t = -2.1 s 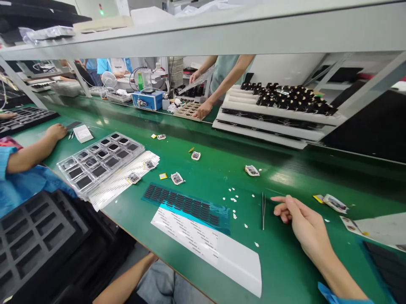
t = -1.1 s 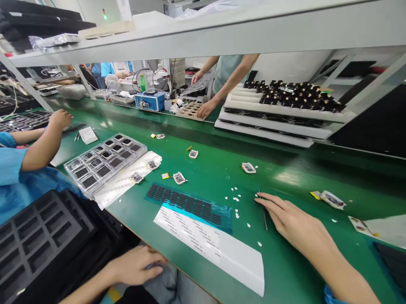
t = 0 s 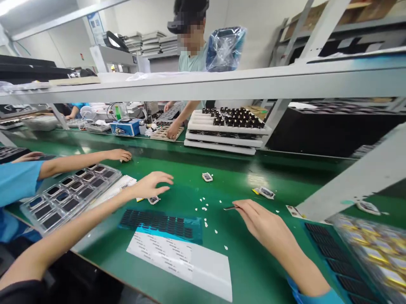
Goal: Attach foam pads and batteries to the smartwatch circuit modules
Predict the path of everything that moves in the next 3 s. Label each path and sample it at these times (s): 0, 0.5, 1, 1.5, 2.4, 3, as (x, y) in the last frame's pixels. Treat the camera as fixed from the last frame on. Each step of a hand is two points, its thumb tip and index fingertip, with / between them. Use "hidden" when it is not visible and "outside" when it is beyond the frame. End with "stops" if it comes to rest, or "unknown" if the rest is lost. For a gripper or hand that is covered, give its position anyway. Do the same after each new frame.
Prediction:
metal tweezers: (232, 208) (222, 214) (212, 220) (203, 225) (207, 230) hidden
white smartwatch module with battery: (207, 177) (199, 178) (166, 203) hidden hidden hidden
left hand: (197, 186)/(200, 182) (237, 171)/(236, 168) (205, 199)/(208, 202) (206, 263)/(214, 270) (210, 275)/(216, 277) (210, 268)/(216, 270)
right hand: (264, 206)/(258, 204) (261, 209)/(256, 206) (239, 218)/(236, 216) (222, 227)/(221, 225) (222, 232)/(227, 234) (229, 226)/(227, 225)

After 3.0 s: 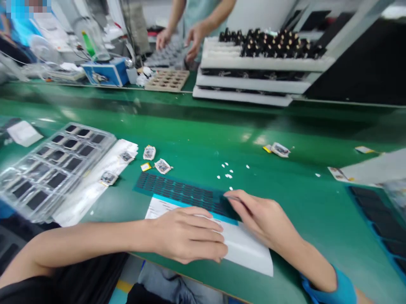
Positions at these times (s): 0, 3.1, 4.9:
left hand: (244, 250)/(250, 249) (236, 203)/(242, 204) unknown
right hand: (258, 198)/(252, 195) (255, 208)/(234, 200) unknown

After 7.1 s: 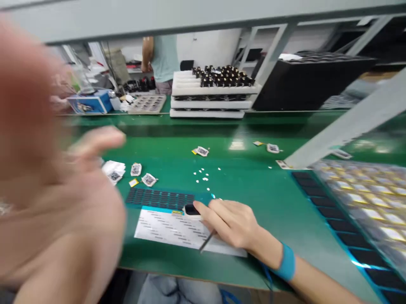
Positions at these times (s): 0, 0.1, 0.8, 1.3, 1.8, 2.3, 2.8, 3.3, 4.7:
metal tweezers: (208, 240) (206, 239) (209, 213) (200, 223) (208, 202) (226, 198) (224, 199) (223, 201) (226, 183)
white smartwatch module with battery: (192, 211) (191, 211) (189, 195) (188, 201) (188, 205) (193, 219) (199, 215) (198, 216) (202, 207)
right hand: (232, 210)/(222, 202) (230, 209)/(222, 202) (219, 202)/(216, 197) (226, 203)/(219, 203) (215, 204)/(216, 205) (230, 191)/(222, 203) (227, 211)/(234, 224) (228, 220)/(233, 228) (228, 189)/(224, 202)

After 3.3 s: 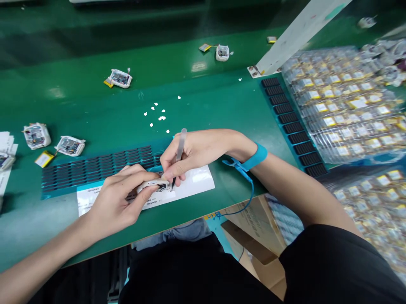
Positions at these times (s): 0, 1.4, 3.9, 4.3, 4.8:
metal tweezers: (179, 157) (168, 133) hidden (201, 142) (187, 148)
white smartwatch module with battery: (152, 187) (150, 179) (169, 173) (146, 176) (154, 176)
left hand: (180, 181)/(188, 179) (175, 183)/(177, 162) (191, 154)/(188, 145) (173, 161)/(185, 158) (177, 170)/(186, 163)
right hand: (189, 180)/(198, 183) (167, 144)/(176, 162) unknown

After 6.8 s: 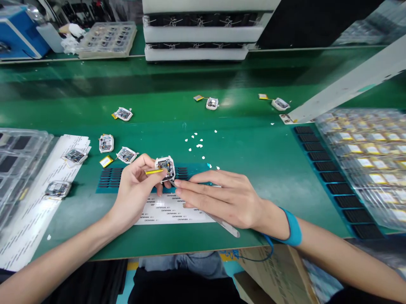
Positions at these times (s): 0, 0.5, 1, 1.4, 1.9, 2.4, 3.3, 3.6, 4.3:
metal tweezers: (208, 211) (208, 205) (217, 213) (172, 222) (167, 219) (216, 209) (206, 208) (199, 208) (189, 200)
white smartwatch module with battery: (165, 169) (168, 166) (158, 174) outside (68, 118) stops
white smartwatch module with battery: (124, 114) (124, 114) (124, 114) (124, 114) (78, 136) (174, 207) (179, 184) (176, 183) (180, 198)
left hand: (197, 169)/(183, 173) (200, 165)/(189, 166) (202, 163)/(190, 158) (111, 97)/(106, 95) (146, 105)/(142, 100) (218, 185)/(206, 191) (201, 183)/(213, 173) (198, 183)/(209, 171) (192, 179)/(201, 178)
right hand: (215, 197)/(205, 191) (219, 196)/(209, 186) (223, 190)/(211, 186) (229, 221)/(208, 214) (228, 223)/(207, 208) (230, 184)/(223, 173) (215, 188)/(211, 178) (221, 183)/(210, 181) (211, 188)/(205, 180)

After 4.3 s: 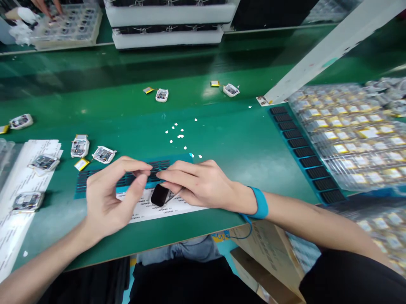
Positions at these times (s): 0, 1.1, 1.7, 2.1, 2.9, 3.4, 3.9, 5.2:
metal tweezers: (171, 197) (192, 209) (190, 195) (192, 199) (195, 199) (189, 163) (187, 199) (189, 184)
white smartwatch module with battery: (160, 196) (138, 172) (152, 180) (153, 182) (160, 195) (154, 190) (159, 189) (163, 194)
left hand: (172, 175)/(181, 173) (168, 160)/(170, 157) (189, 176)/(185, 167) (193, 178)/(188, 169) (192, 187)/(193, 185) (193, 183)/(190, 180) (195, 182)/(188, 178) (184, 187)/(183, 191)
right hand: (193, 181)/(187, 174) (201, 186)/(183, 171) (201, 173)/(190, 172) (201, 176)/(191, 176) (201, 178)/(192, 176) (218, 143)/(205, 136) (206, 173)/(194, 171) (191, 187)/(190, 184)

